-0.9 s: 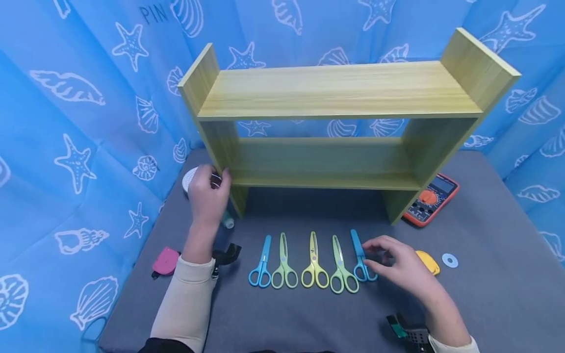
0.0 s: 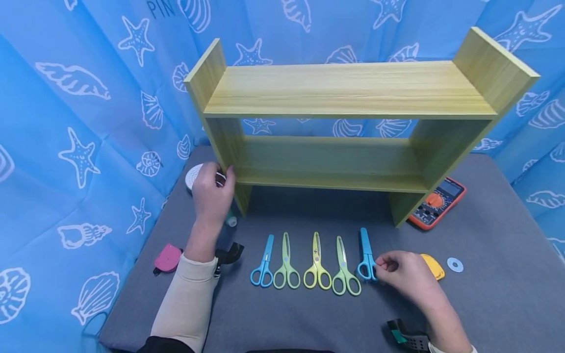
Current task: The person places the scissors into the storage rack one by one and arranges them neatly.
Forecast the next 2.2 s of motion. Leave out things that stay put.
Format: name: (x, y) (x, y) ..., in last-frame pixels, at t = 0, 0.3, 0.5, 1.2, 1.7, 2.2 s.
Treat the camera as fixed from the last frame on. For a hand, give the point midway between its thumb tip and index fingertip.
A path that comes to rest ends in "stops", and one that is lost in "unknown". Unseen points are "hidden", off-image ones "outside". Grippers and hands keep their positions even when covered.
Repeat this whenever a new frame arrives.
blue scissors with blade cover: (368, 258) (376, 253) (386, 247) (444, 189) (404, 123) (353, 40)
right hand: (382, 269) (391, 267) (402, 262) (467, 208) unknown

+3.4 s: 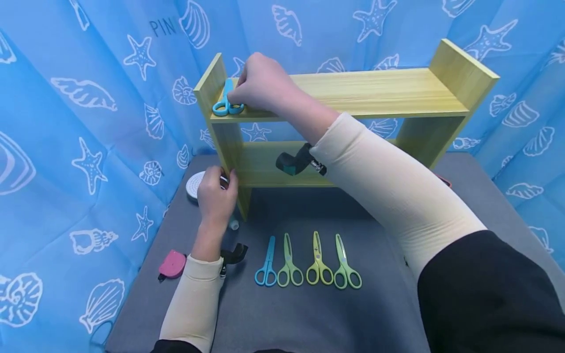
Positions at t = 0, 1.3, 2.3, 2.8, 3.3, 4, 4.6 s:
light green scissors: (343, 265) (343, 265) (343, 265) (343, 265) (343, 265) (347, 260) (369, 250)
right hand: (247, 101) (348, 147) (361, 243) (358, 262) (357, 268) (364, 267) (387, 257)

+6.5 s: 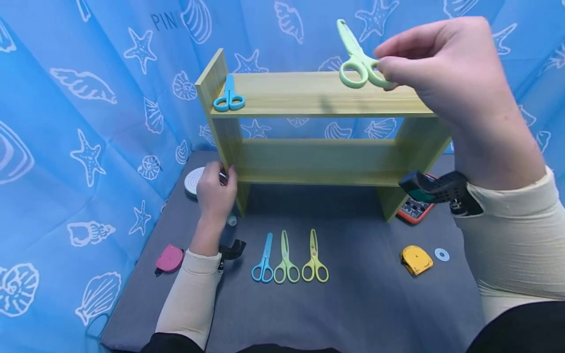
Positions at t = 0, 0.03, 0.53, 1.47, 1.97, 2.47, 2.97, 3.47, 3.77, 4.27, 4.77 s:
light green scissors: (354, 60) (352, 55) (282, 55) (262, 90) stops

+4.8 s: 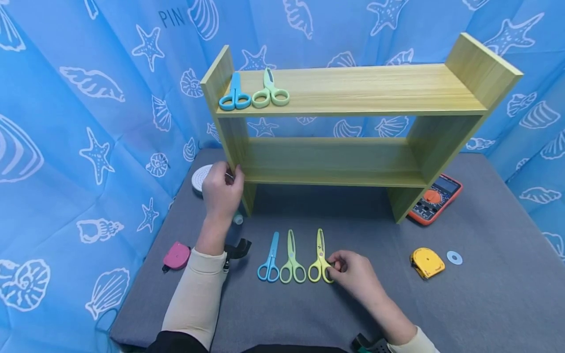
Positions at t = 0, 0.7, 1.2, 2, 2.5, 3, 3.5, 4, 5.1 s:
yellow scissors: (321, 259) (331, 259) (356, 251) (422, 203) (384, 149) (352, 104) (326, 67) (307, 88) (306, 88)
right hand: (335, 268) (348, 271) (375, 264) (448, 219) unknown

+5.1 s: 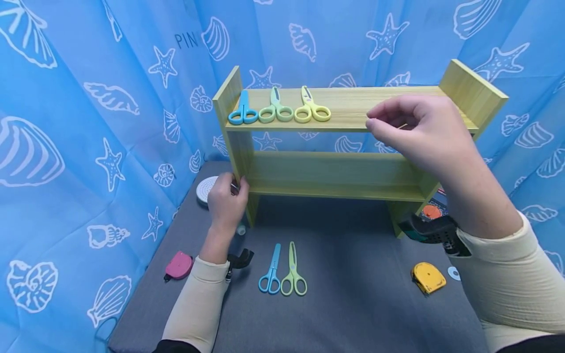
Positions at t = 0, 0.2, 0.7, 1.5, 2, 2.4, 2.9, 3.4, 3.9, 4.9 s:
light green scissors: (293, 272) (293, 272) (293, 272) (293, 272) (293, 272) (293, 272) (296, 272) (313, 271) (334, 269) (393, 218)
right hand: (375, 123) (386, 142) (396, 197) (348, 253) (319, 275) (306, 278) (312, 281) (330, 280) (353, 277) (417, 230)

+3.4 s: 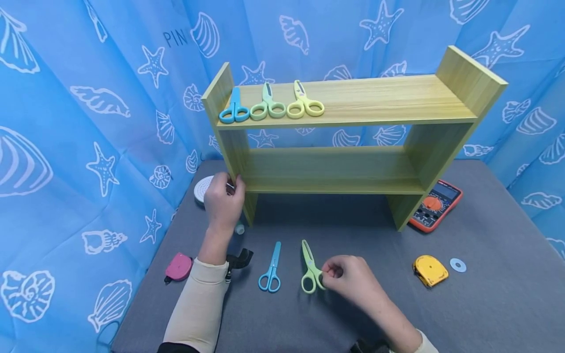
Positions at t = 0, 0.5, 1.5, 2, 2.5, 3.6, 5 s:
light green scissors: (312, 269) (333, 266) (390, 213) (406, 159) (376, 87) (339, 96) (339, 96)
right hand: (330, 277) (353, 274) (415, 225) (437, 170) (402, 95) (392, 83) (391, 223)

